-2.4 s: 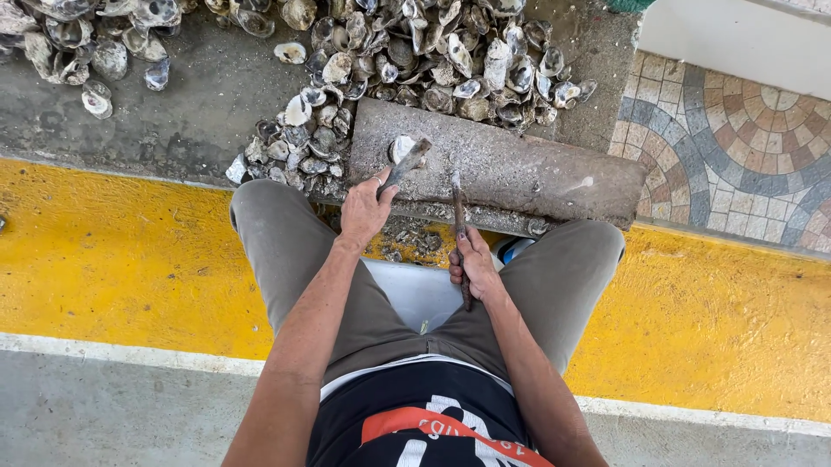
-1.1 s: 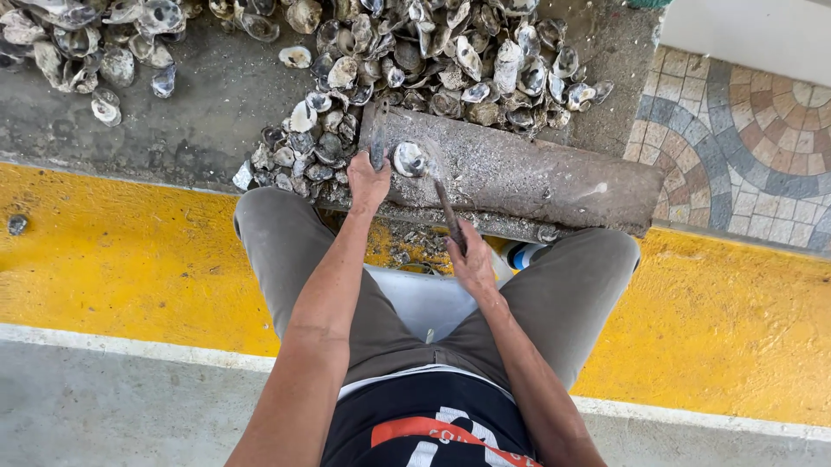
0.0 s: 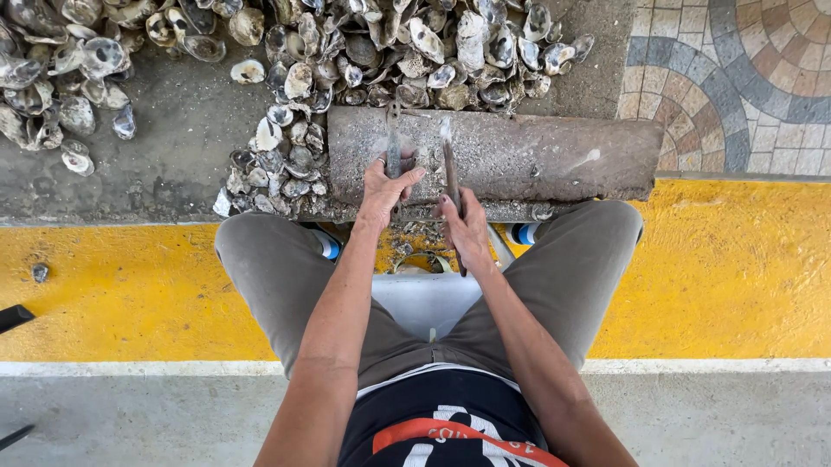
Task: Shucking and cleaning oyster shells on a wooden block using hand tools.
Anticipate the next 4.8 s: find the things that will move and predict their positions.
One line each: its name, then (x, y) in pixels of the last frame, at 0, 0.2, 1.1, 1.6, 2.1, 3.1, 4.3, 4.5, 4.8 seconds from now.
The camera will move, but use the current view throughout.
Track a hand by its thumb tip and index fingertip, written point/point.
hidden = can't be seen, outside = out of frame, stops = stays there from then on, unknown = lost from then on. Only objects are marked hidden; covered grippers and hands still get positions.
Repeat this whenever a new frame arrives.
flat gray metal punch tool: (393, 147) (392, 148) (393, 157) (395, 161) (376, 157) (389, 138) (394, 151) stops
long rusty metal rod: (453, 192) (448, 164) (439, 156) (452, 153) (466, 155) (450, 155) (467, 185) (465, 186) (460, 185)
oyster shell with white interior: (409, 162) (414, 163) (410, 166) (421, 169) (424, 173) (424, 150) (411, 150) stops
left hand: (422, 171)/(410, 156) (421, 178)/(410, 160) (416, 179)/(406, 176) (402, 182)/(400, 188) (400, 171)/(393, 163) (412, 152)/(409, 152) (397, 165)/(388, 160) stops
right hand: (443, 199)/(442, 197) (433, 172)/(437, 172) (417, 165)/(428, 159) (433, 161)/(442, 154) (448, 164)/(456, 154) (436, 183)/(451, 163) (462, 194)/(462, 184) stops

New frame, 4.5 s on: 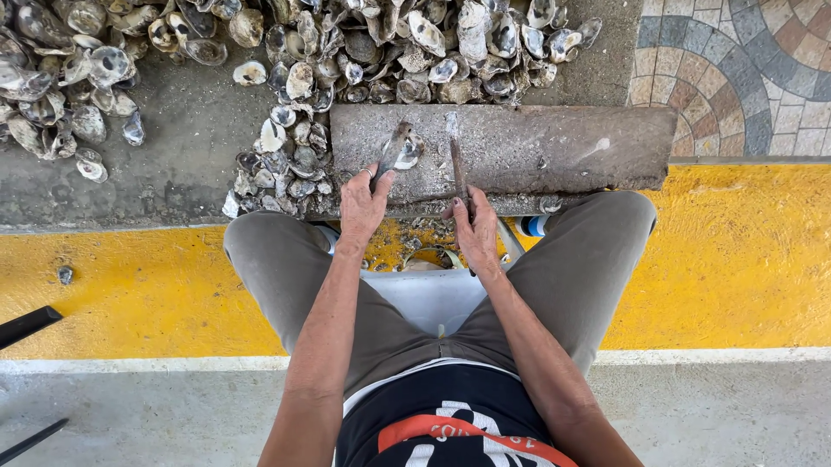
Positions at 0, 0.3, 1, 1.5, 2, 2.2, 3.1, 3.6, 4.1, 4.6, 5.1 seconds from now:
flat gray metal punch tool: (388, 158) (392, 156) (400, 154) (401, 159) (400, 158) (399, 155) (398, 156) (399, 158) (397, 157) (384, 200) (387, 196)
long rusty metal rod: (461, 189) (456, 188) (452, 160) (450, 163) (448, 167) (446, 163) (444, 163) (447, 163) (460, 176) (462, 190) (459, 178)
left hand: (391, 173)/(381, 166) (393, 172)/(383, 163) (399, 174)/(386, 159) (397, 175)/(385, 159) (397, 172)/(387, 159) (397, 173)/(386, 160) (397, 175)/(385, 158) (397, 175)/(386, 159) (391, 169)/(384, 164) (372, 180)/(390, 203) (378, 179)/(397, 200)
right hand: (455, 200)/(455, 188) (455, 201)/(453, 187) (458, 185)/(459, 150) (460, 185)/(459, 148) (455, 186)/(456, 149) (453, 181)/(455, 147) (451, 184)/(451, 147) (453, 189)/(456, 153) (459, 193)/(465, 158) (464, 217)/(474, 181) (461, 206)/(466, 171)

